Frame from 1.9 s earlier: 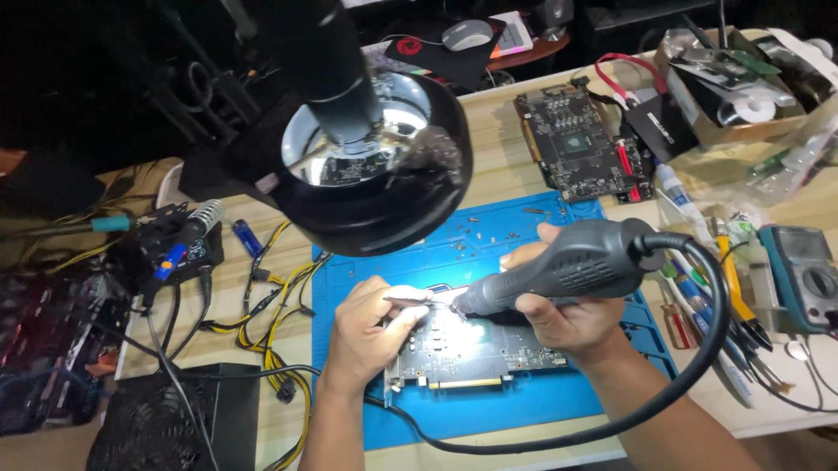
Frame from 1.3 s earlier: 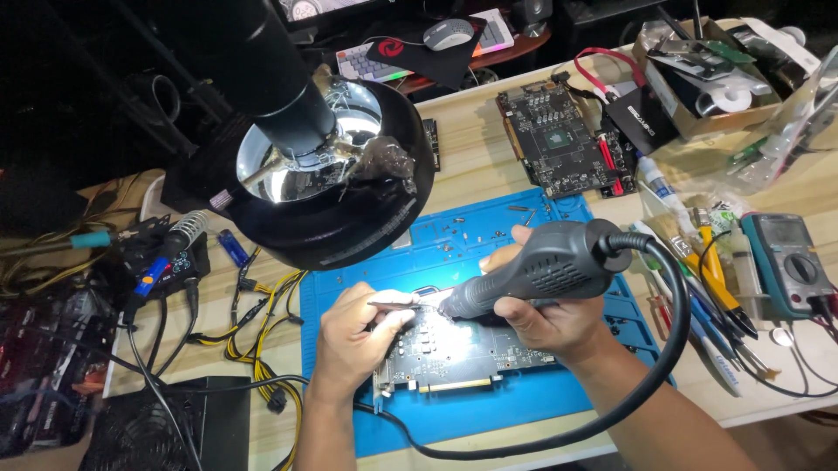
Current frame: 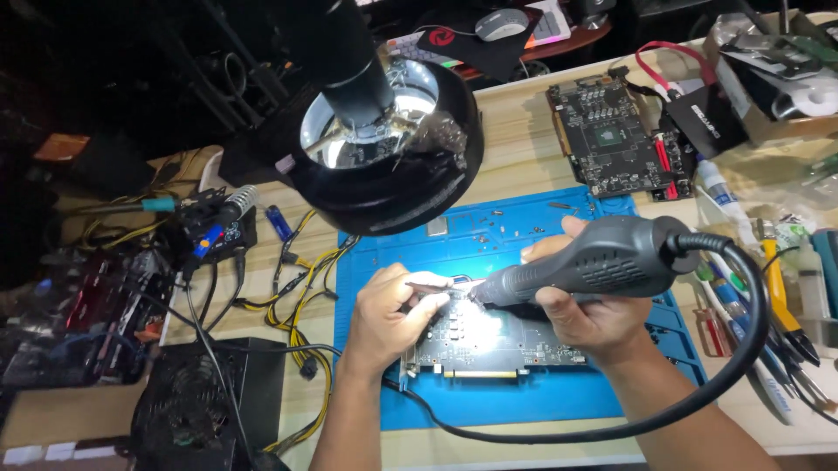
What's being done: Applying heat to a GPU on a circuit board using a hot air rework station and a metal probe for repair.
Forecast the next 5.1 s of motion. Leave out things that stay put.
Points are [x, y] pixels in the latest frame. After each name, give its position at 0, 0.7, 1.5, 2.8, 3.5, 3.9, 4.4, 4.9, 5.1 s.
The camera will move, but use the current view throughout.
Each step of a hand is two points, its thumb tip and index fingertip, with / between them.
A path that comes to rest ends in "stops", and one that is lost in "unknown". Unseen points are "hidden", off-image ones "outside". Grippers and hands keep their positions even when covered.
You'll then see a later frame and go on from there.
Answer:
thin metal tweezers (probe): [433, 288] [433, 286] [429, 288] [429, 287] [418, 282] [392, 270] [408, 276] stops
left hand: [445, 296]/[443, 283] [441, 296]/[443, 285] [441, 297]/[443, 284] [439, 296]/[443, 284] [437, 290]/[435, 277] [422, 278]/[415, 262] [433, 284]/[425, 270] stops
right hand: [541, 292]/[566, 219] [546, 288]/[569, 220] [534, 296]/[544, 252] [533, 293]/[535, 261] [535, 289]/[550, 237] [544, 281]/[568, 214] [534, 291]/[560, 221] [535, 287]/[564, 218] [532, 292]/[556, 222]

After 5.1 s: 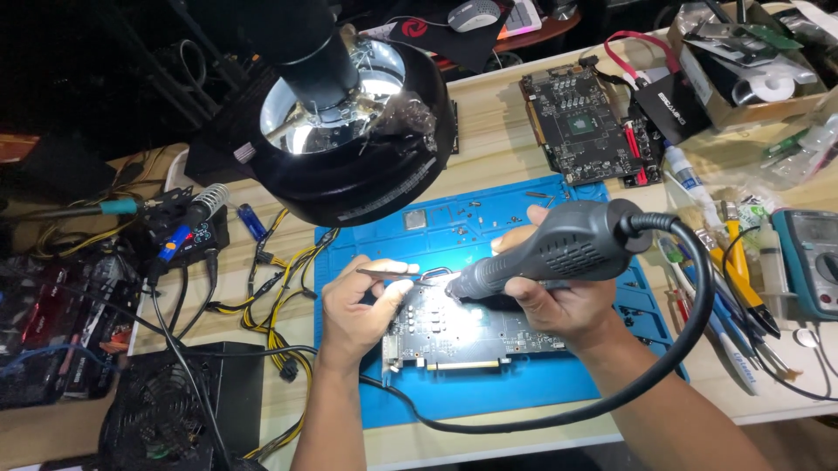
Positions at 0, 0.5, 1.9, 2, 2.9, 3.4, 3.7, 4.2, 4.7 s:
black hot air gun: [554, 249] [554, 249] [550, 249] [550, 249] [553, 227] [548, 220] [552, 227] stops
thin metal tweezers (probe): [388, 273] [392, 277] [400, 281] [400, 281] [401, 276] [408, 278] stops
left hand: [411, 282]/[405, 270] [414, 285]/[408, 272] [418, 288]/[414, 276] [418, 288]/[414, 276] [413, 285]/[408, 273] [418, 289]/[412, 274] [417, 289]/[413, 283] stops
right hand: [509, 283]/[530, 212] [509, 283]/[533, 211] [506, 278]/[525, 220] [506, 277]/[523, 222] [508, 267]/[531, 190] [509, 261]/[529, 178] [507, 267]/[535, 183] [503, 274]/[531, 191] [508, 276]/[533, 191]

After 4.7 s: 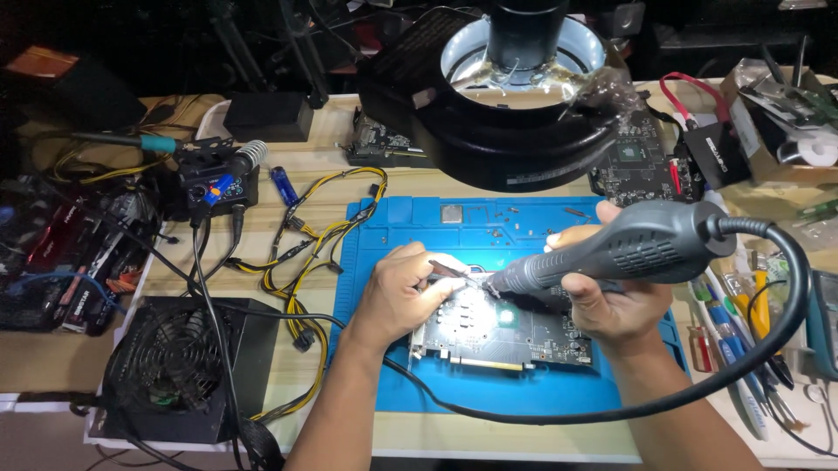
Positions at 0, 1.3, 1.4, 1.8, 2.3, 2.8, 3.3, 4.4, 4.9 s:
black hot air gun: [621, 246] [607, 251] [610, 250] [614, 249] [610, 251] [608, 253] [609, 250] [593, 252] [599, 251]
thin metal tweezers (probe): [452, 271] [447, 270] [446, 271] [446, 270] [441, 269] [345, 223] [326, 220] stops
left hand: [456, 282]/[454, 277] [460, 281]/[461, 268] [460, 281]/[461, 268] [461, 281]/[460, 268] [456, 279]/[456, 266] [373, 223]/[365, 210] [348, 218]/[335, 208] stops
right hand: [567, 281]/[604, 202] [558, 275]/[575, 230] [559, 273]/[570, 230] [561, 272]/[570, 244] [563, 271]/[572, 245] [552, 271]/[569, 247] [557, 267]/[569, 243] [553, 288]/[560, 251] [560, 284]/[561, 253]

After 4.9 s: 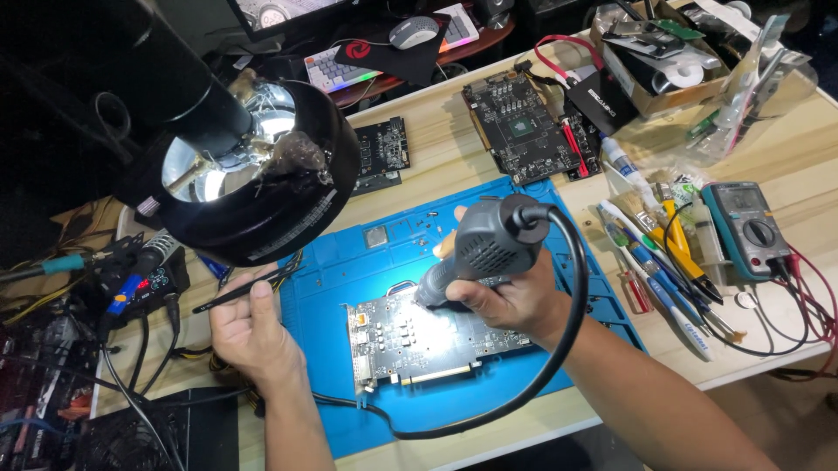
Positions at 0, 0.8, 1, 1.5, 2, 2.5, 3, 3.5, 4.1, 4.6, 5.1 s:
thin metal tweezers (probe): [240, 292] [240, 291] [241, 290] [240, 291] [239, 292] [239, 291] [239, 292] [239, 291] [307, 299] [335, 299] [354, 299]
left hand: [261, 283]/[251, 278] [261, 280]/[249, 274] [262, 281]/[249, 276] [262, 281]/[248, 274] [261, 282]/[248, 274] [261, 282]/[249, 275] [261, 282]/[249, 275] [261, 281]/[250, 274] [347, 294]/[336, 283] [371, 301]/[360, 290] [375, 303]/[368, 292]
right hand: [454, 293]/[454, 259] [438, 289]/[446, 254] [445, 287]/[449, 250] [438, 290]/[447, 238] [446, 286]/[452, 237] [440, 289]/[449, 240] [443, 290]/[451, 249] [442, 286]/[450, 257] [444, 285]/[449, 256] stops

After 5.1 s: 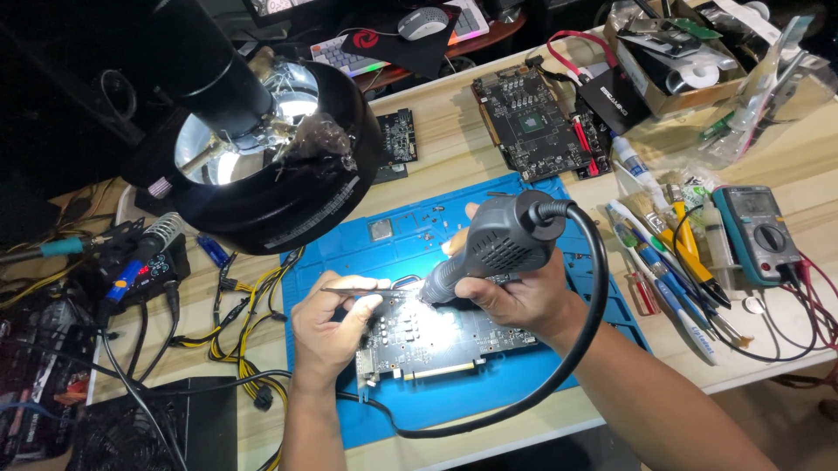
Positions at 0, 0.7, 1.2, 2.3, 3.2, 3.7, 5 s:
left hand: [379, 295]/[373, 284] [383, 297]/[378, 285] [385, 298]/[380, 286] [389, 301]/[383, 288] stops
right hand: [452, 279]/[460, 243] [447, 277]/[458, 248] [454, 278]/[458, 248] [454, 279]/[460, 252] [447, 276]/[459, 252] [463, 294]/[462, 262] [462, 296]/[461, 266]

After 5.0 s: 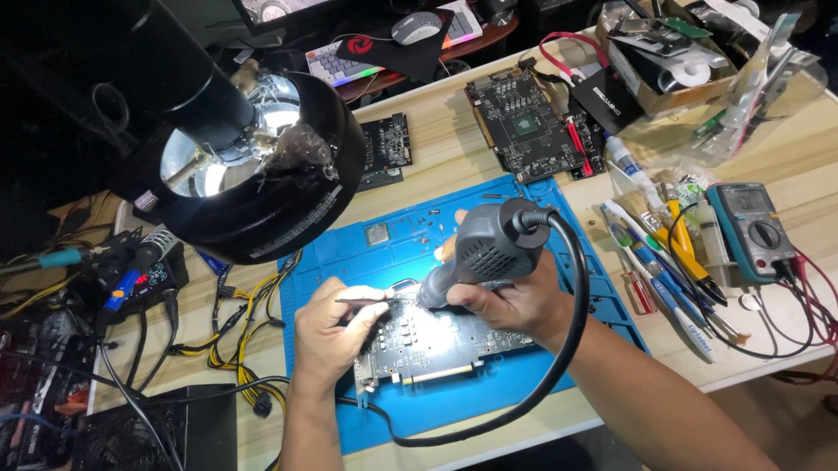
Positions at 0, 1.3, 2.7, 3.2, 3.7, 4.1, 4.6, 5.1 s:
right hand: [455, 299]/[454, 268] [458, 285]/[466, 225] [459, 284]/[470, 223] [455, 289]/[460, 235] [453, 287]/[460, 231] [454, 290]/[464, 221] stops

